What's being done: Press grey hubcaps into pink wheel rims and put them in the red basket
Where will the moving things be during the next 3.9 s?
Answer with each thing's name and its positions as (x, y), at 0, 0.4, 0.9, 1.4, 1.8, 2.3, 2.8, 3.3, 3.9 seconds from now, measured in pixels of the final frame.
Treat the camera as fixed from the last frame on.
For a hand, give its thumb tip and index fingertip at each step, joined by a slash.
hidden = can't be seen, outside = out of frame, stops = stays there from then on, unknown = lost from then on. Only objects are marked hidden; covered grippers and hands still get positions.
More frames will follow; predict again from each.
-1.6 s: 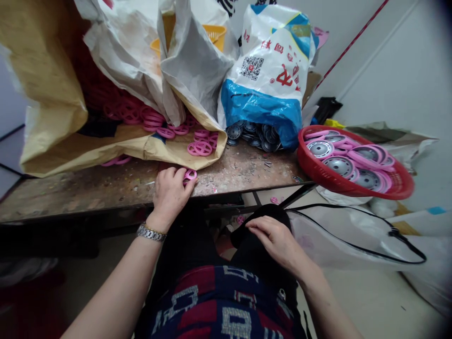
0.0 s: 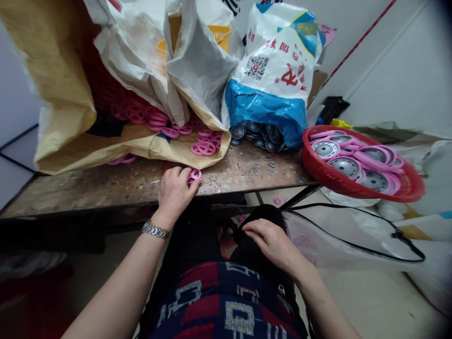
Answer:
right hand: (248, 231)/(241, 233) (247, 233)/(239, 235) (247, 237)/(239, 239) (246, 237)/(239, 239) (244, 238)/(237, 240) (243, 240)/(237, 243) (241, 244)/(234, 247) (236, 248)/(229, 252) (235, 234)/(227, 239)

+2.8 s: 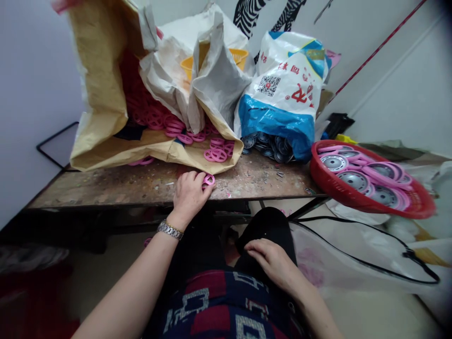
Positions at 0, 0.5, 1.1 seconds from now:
right hand: (250, 251)/(243, 253) (246, 254)/(238, 258) (244, 240)/(236, 244)

